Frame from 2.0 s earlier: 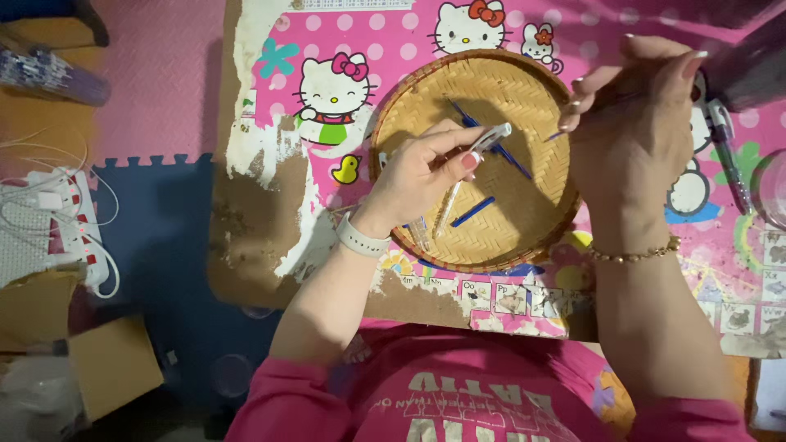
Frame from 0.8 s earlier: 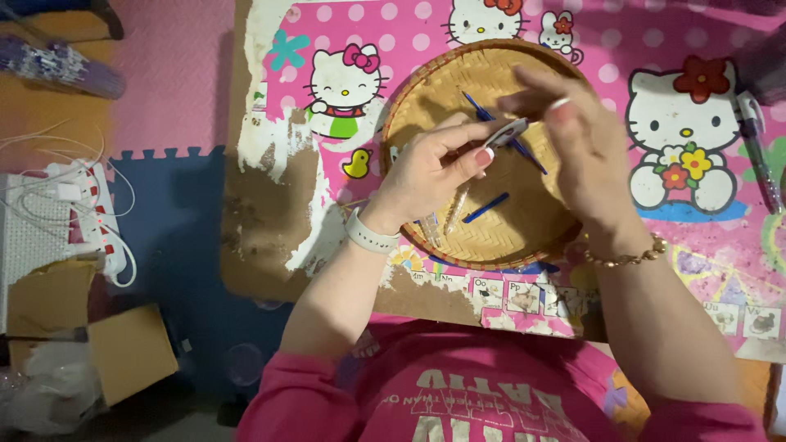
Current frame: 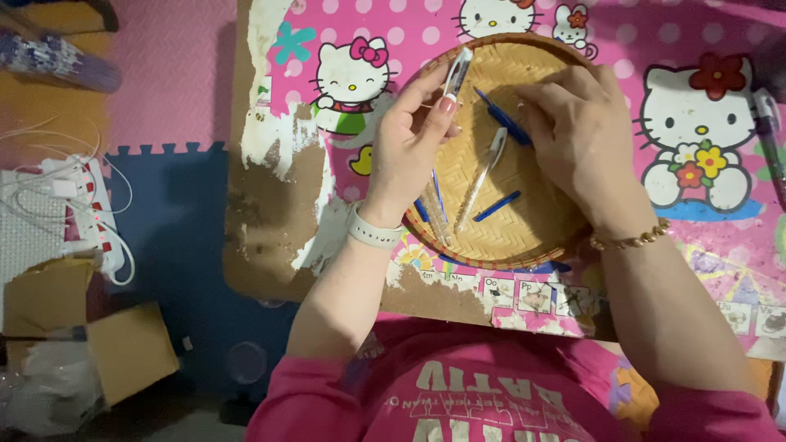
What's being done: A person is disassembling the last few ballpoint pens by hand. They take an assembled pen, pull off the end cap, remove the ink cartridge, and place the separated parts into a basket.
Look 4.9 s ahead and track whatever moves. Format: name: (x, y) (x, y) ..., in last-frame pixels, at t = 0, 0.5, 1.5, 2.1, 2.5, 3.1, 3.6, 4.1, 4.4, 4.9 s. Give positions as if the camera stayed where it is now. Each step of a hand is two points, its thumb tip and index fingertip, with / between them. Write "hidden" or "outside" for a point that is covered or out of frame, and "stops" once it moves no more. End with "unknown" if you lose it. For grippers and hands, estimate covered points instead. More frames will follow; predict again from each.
clear pen barrel with white clip: (447, 104) (442, 106) (448, 112) (452, 117) (456, 112) (442, 115) (448, 123) (453, 126) (455, 122) (440, 110)
left hand: (450, 100)/(452, 67) (449, 105)/(446, 63) (455, 105)/(459, 74) (461, 111)/(466, 80) (463, 112)/(464, 83) (448, 107)/(446, 77) (459, 120)/(459, 85) (464, 121)/(466, 88) (465, 117)/(467, 84) (446, 105)/(445, 74)
right hand: (526, 99)/(520, 86) (524, 131)/(503, 106) (520, 136)/(511, 109) (519, 136)/(508, 111) (516, 140)/(518, 116) (510, 144)/(522, 132) (512, 130)/(521, 123) (502, 135)/(511, 121) (512, 133)/(513, 119) (521, 138)/(516, 125)

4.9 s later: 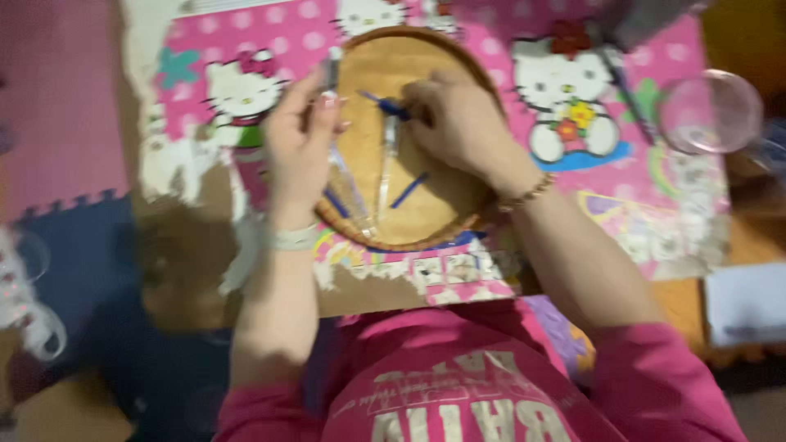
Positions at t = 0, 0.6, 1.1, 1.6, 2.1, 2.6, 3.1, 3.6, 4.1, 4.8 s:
clear pen barrel with white clip: (328, 104) (327, 100) (360, 114) (360, 112) (363, 113) (370, 119) (366, 120) (381, 133) (385, 136) (386, 137)
blue pen end cap: (409, 190) (409, 190) (409, 190) (405, 188) (430, 80) (439, 78) (421, 81) (437, 82) (432, 82) (428, 87)
left hand: (331, 99)/(325, 70) (328, 98)/(326, 64) (355, 109)/(359, 76) (355, 109)/(364, 77) (366, 120)/(373, 85) (372, 123)/(382, 89) (369, 124)/(379, 89) (392, 137)/(396, 102) (399, 142)/(400, 107) (399, 142)/(403, 109)
right hand: (416, 121)/(409, 109) (422, 127)/(412, 111) (433, 130)/(418, 109) (413, 192)/(428, 177) (435, 80)/(440, 65) (445, 76)/(452, 68) (430, 68)/(435, 66) (441, 76)/(465, 54) (438, 76)/(454, 62) (433, 85)/(445, 70)

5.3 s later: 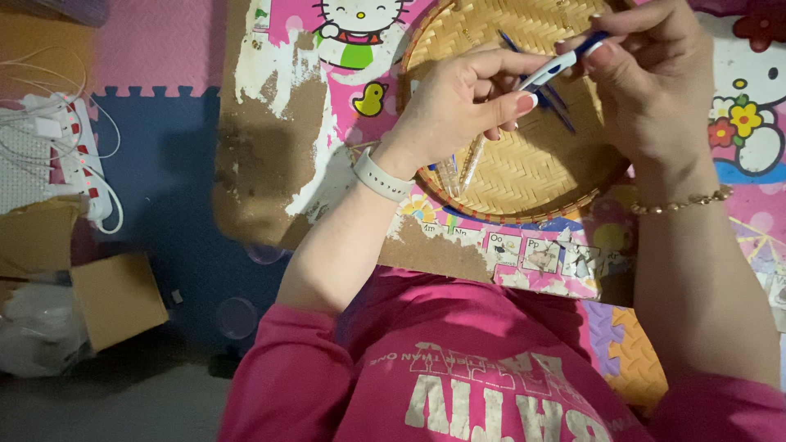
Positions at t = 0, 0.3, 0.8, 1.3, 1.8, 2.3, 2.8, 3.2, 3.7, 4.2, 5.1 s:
clear pen barrel with white clip: (518, 91) (517, 87) (512, 89) (522, 87) (524, 87) (525, 98) (527, 98) (523, 99) (525, 104) stops
blue pen end cap: (588, 45) (587, 39) (573, 48) (590, 40) (598, 32) (602, 38) (611, 36) (606, 39) (601, 47) (607, 50) hidden
left hand: (532, 102)/(551, 64) (531, 96)/(550, 60) (527, 95)/(545, 62) (536, 100)/(550, 60) (531, 91)/(551, 58) (532, 94)/(543, 96) (531, 97)/(555, 86) (528, 95)/(554, 88) (528, 104)/(545, 96) stops
right hand: (591, 48)/(608, 28) (584, 40)/(602, 26) (571, 46)/(574, 35) (595, 39)/(597, 28) (603, 37)/(602, 28) (616, 34)/(599, 33) (626, 29)/(611, 29) (618, 36)/(602, 41) (604, 51)/(591, 54) (612, 54)/(599, 65) (609, 54)/(608, 60)

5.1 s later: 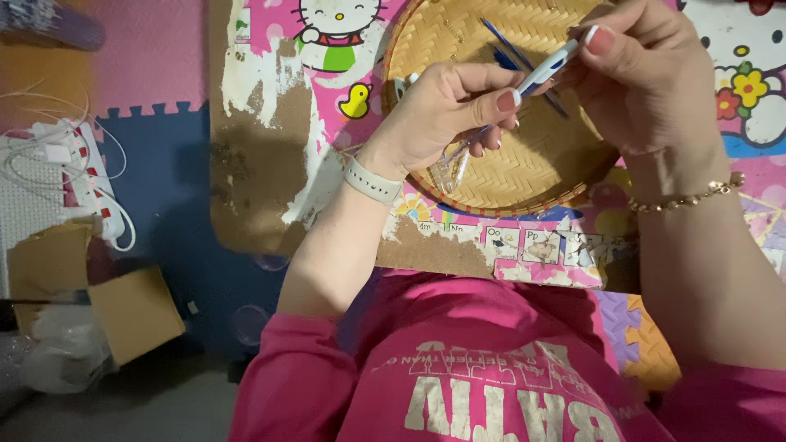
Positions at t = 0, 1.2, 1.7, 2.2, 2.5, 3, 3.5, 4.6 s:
clear pen barrel with white clip: (513, 98) hidden outside stops
clear pen barrel with white clip: (464, 161) (464, 161) (464, 161) (468, 125) (470, 100) (484, 99) (506, 103) (484, 92)
left hand: (514, 102)/(533, 88) (504, 60)/(522, 34) (466, 46)/(478, 27) (491, 104)/(499, 43) (497, 89)/(495, 12) (518, 98)/(521, 36) (517, 104)/(515, 62) (510, 90)/(505, 32)
right hand: (587, 38)/(587, 44) outside (577, 64)/(579, 62) (550, 62)/(565, 65) outside outside (533, 22)/(547, 8) (534, 39)/(517, 23)

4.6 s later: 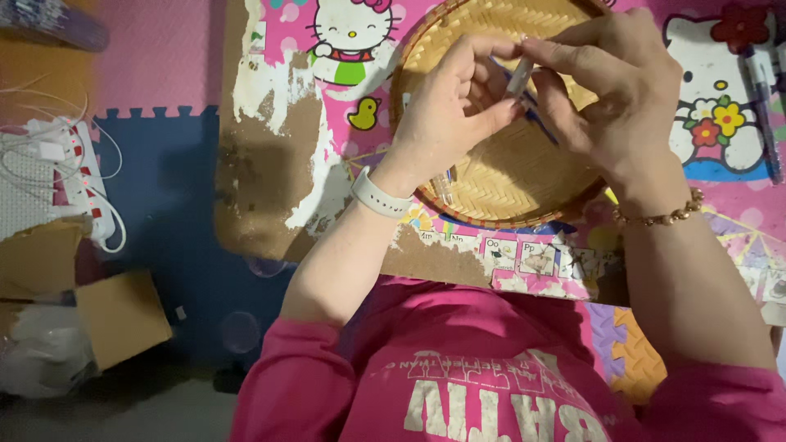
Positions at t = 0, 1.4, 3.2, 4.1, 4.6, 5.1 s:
clear pen barrel with white clip: (501, 108) (484, 86) (528, 128) (471, 77) (515, 109) (530, 126)
thin blue ink cartridge: hidden (517, 85) (592, 74) hidden hidden hidden
blue pen end cap: (530, 101) (530, 101) (530, 101) (455, 152) (612, 35) (606, 36)
left hand: (516, 108)/(515, 55) (499, 71)/(486, 27) (533, 132)/(555, 69) (481, 58)/(465, 13) (527, 110)/(528, 31) (536, 127)/(546, 65)
right hand: (542, 62)/(527, 47) (546, 107)/(567, 111) (638, 16)/(649, 43) (466, 161)/(480, 147) (604, 31)/(613, 18) (604, 32)/outside

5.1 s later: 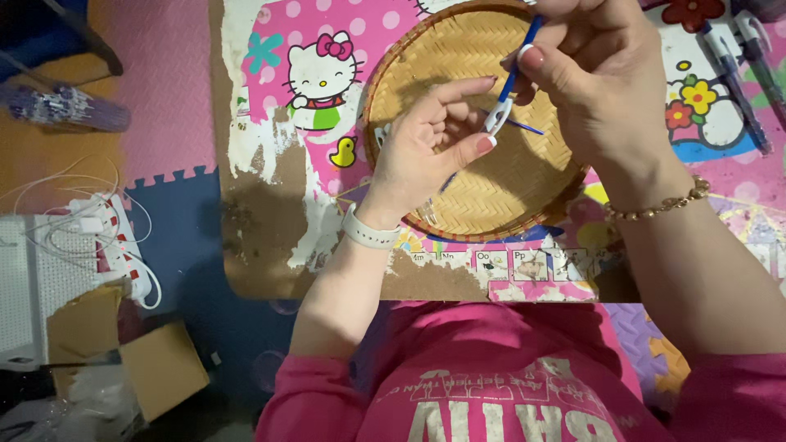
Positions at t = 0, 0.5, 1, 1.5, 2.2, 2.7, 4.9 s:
blue pen end cap: (519, 59) (521, 57) (529, 58) (524, 65) (519, 84) (504, 86) hidden
left hand: (493, 143)/(488, 86) (493, 139)/(488, 86) (484, 133)/(496, 98) (481, 132)/(493, 95) (483, 135)/(498, 104) (477, 129)/(488, 94) (445, 103)/(453, 87)
right hand: (526, 52)/(543, 14) (526, 48)/(546, 17) (548, 26)/(554, 21) (532, 41)/(545, 43) (520, 50)/(541, 61) (500, 71)/(529, 76) (640, 41)/(647, 50)

